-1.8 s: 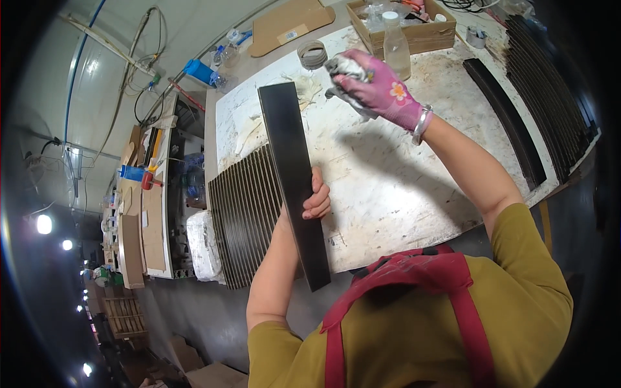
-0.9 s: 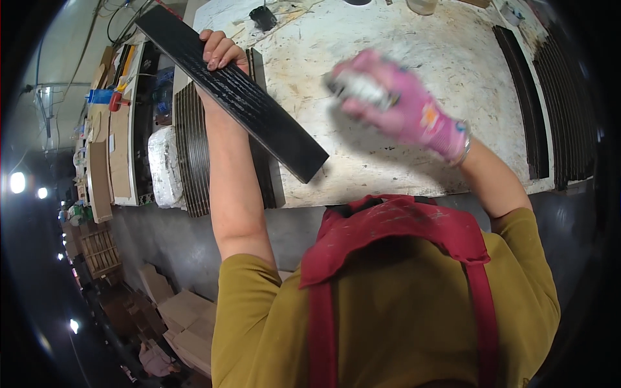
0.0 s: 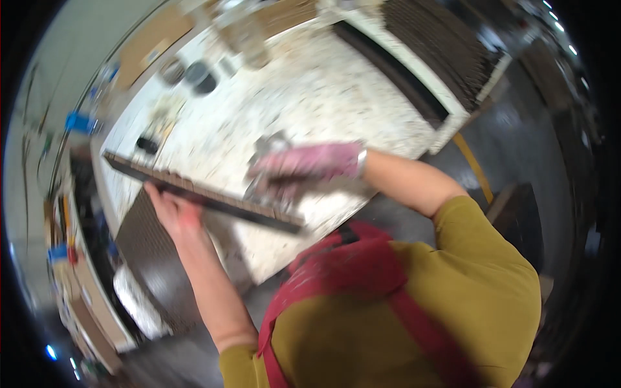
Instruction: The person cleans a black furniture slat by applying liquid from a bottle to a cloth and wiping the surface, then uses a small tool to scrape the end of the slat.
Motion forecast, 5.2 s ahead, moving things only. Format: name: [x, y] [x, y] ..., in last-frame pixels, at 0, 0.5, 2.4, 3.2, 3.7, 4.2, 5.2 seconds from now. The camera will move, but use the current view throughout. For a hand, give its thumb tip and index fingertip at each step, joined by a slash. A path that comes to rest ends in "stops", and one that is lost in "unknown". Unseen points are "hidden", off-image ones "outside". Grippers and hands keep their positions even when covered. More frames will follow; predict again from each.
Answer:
black wooden slat: [199, 194] [394, 47] [392, 60] stops
black wooden slat: hidden hidden [183, 243] [232, 202] [249, 180] [245, 189] [253, 142]
stained grey-white cloth: [274, 170] [274, 170] [299, 141] [303, 159] [303, 97] [226, 153] [289, 148]
left hand: [147, 181]/[161, 161] [183, 189]/[184, 179] [180, 249]/[161, 242] [225, 212]/[220, 203] [238, 245]/[222, 238] [271, 261]/[245, 248] [239, 120]/[266, 121]
right hand: [260, 167]/[256, 182] [416, 84]/[426, 67] [280, 155]/[277, 155] [321, 149]/[315, 127] [323, 77]/[320, 74] [243, 159]/[240, 146] [288, 133]/[277, 124]

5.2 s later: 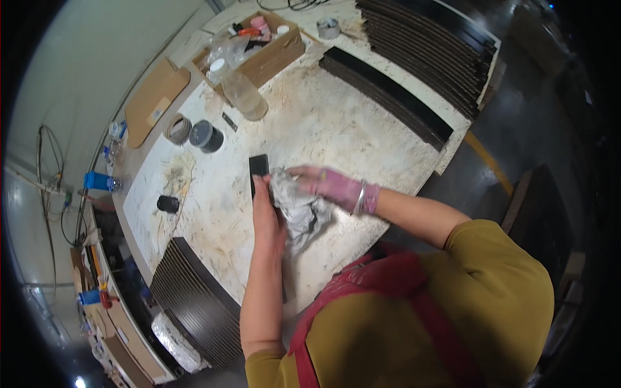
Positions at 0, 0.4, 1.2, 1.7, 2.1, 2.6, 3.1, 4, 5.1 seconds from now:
stained grey-white cloth: [299, 206] [301, 187] [299, 189] [316, 170] [319, 180] [307, 192] [322, 134] [322, 136] [335, 142]
clear plastic bottle with white cap: [241, 92] [241, 92] [241, 92] [241, 92] [241, 92] [241, 92] [241, 92] [272, 154] [278, 163]
left hand: [252, 179]/[277, 175] [243, 165]/[245, 156] [264, 196]/[263, 192] [285, 187]/[246, 188] [306, 194]/[301, 191] [295, 190]/[277, 175] [243, 116]/[217, 116] [258, 185]/[259, 146] [261, 177]/[276, 146]
right hand: [299, 186]/[288, 174] [327, 168]/[320, 167] [307, 161]/[288, 156] [317, 137]/[303, 148] [312, 147]/[308, 162] [307, 175]/[295, 146] [335, 121]/[316, 120] [335, 130]/[323, 122] [346, 137]/[332, 125]

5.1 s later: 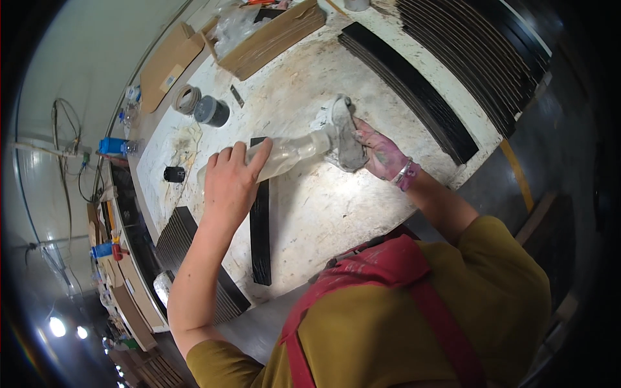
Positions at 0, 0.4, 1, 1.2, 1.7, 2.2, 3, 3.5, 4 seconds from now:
black wooden slat: [259, 213] [259, 213] [259, 213] [259, 213] [259, 213] [259, 213] [259, 213] [259, 213] [237, 239]
stained grey-white cloth: [342, 134] [320, 86] [325, 103] [279, 111] [249, 140] [252, 126] [247, 174] [248, 213] [292, 117]
clear plastic bottle with white cap: [267, 160] [270, 91] [247, 81] stops
left hand: [251, 170]/[268, 140] [267, 115]/[258, 86] [220, 161]/[209, 151] [244, 262]/[229, 255] [279, 276]/[258, 268] [280, 273]/[260, 266] [281, 272]/[254, 263] [281, 271]/[244, 267] [261, 277]/[260, 267]
right hand: [354, 131]/[341, 114] [343, 78]/[333, 66] [341, 94]/[334, 87] [287, 110]/[286, 96] [261, 154]/[258, 150] [266, 133]/[265, 126] [261, 187]/[262, 181] [267, 217]/[264, 211] [280, 111]/[284, 105]

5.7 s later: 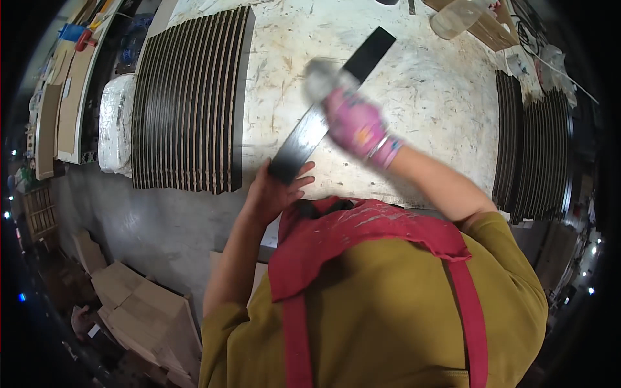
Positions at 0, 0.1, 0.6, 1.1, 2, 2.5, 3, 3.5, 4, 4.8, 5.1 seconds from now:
black wooden slat: [325, 105] [327, 99] [328, 90] [323, 90] [321, 100] [324, 98] [330, 99] [360, 88] [361, 90] [511, 117] [517, 143]
stained grey-white cloth: [327, 82] [278, 136] [287, 138] [352, 95] [345, 118] [294, 122] [399, 62] [392, 148] [457, 166] stops
left hand: [267, 154]/[298, 157] [265, 155]/[296, 155] [276, 155]/[301, 146] [281, 158]/[308, 155] [290, 169]/[299, 165] [299, 179]/[303, 166] [295, 171]/[305, 162] [366, 148]/[375, 143] [368, 182]/[356, 148] [500, 159]/[497, 148] [444, 148]/[450, 134]
right hand: [330, 113]/[336, 101] [298, 161]/[296, 152] [305, 159]/[305, 154] [348, 112]/[352, 107] [341, 135]/[342, 129] [307, 137]/[298, 123] [392, 65]/[396, 65] [408, 181]/[409, 172] [383, 143]/[407, 103] [505, 182]/[534, 159] [516, 169]/[534, 156]

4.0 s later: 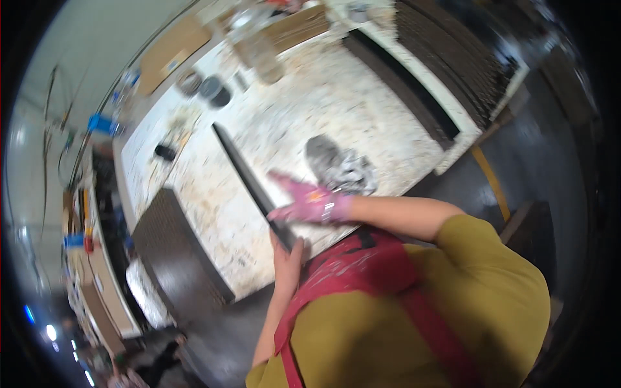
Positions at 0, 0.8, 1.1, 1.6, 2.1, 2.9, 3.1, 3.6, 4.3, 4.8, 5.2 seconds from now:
black wooden slat: [252, 186] [352, 78] [407, 71] [396, 66] [409, 73] stops
black wooden slat: hidden hidden hidden hidden [197, 247] [263, 187] [280, 174] [283, 178] stops
stained grey-white cloth: [340, 167] [340, 167] [340, 167] [340, 167] [329, 171] [366, 153] [384, 138] [317, 152] [345, 135] [332, 138] [332, 163]
clear plastic bottle with white cap: [258, 53] [258, 53] [258, 53] [258, 53] [258, 53] [258, 53] [258, 53] [258, 53] [252, 55] [280, 153] [265, 163]
left hand: [301, 241]/[280, 224] [362, 129]/[360, 120] [325, 170]/[320, 155] [205, 261]/[175, 264] [201, 270]/[183, 267] [253, 222]/[250, 213] [261, 203]/[261, 201] [306, 148]/[298, 139] [267, 63]/[245, 54] [270, 173]/[277, 134] [255, 178]/[277, 143]
right hand: [274, 215]/[274, 171] [392, 135]/[395, 82] [420, 96]/[423, 64] [405, 98]/[405, 65] [321, 207]/[308, 178] [371, 145]/[360, 140] [396, 128]/[378, 122] [348, 135]/[324, 140] [366, 124]/[346, 118] [343, 120]/[324, 111] [351, 133]/[329, 126]

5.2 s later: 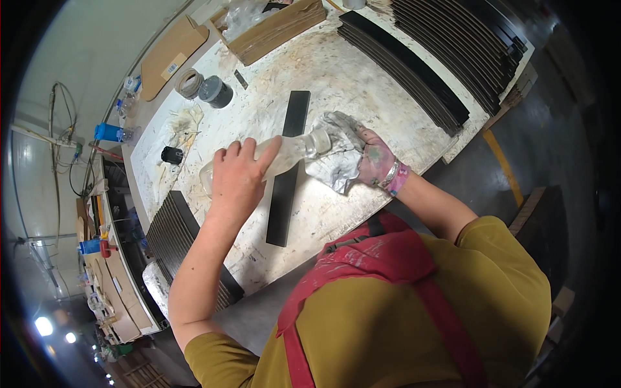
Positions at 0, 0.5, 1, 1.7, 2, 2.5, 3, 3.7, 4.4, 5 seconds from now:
black wooden slat: [286, 173] [286, 173] [286, 173] [286, 173] [286, 173] [286, 173] [286, 173] [286, 173] [279, 181] [283, 190]
stained grey-white cloth: [336, 155] [343, 159] [334, 92] [316, 97] [267, 196] [268, 214] [296, 96] [322, 64] [269, 157] [270, 123]
clear plastic bottle with white cap: [267, 160] [264, 151] [277, 74] [260, 54] stops
left hand: [258, 175]/[277, 140] [252, 152]/[283, 130] [275, 96]/[267, 66] [269, 224]/[247, 208] [293, 246]/[270, 234] [293, 241]/[252, 234] [293, 248]/[257, 236] [292, 253]/[270, 238] [267, 249]/[283, 241] [260, 258]/[275, 247]
right hand: [354, 124]/[330, 117] [360, 132]/[338, 125] [365, 69]/[339, 67] [322, 93]/[320, 83] [287, 189]/[279, 186] [283, 208]/[279, 196] [295, 124]/[292, 115] [316, 81]/[315, 73] [280, 190]/[274, 181] [281, 138]/[274, 129]

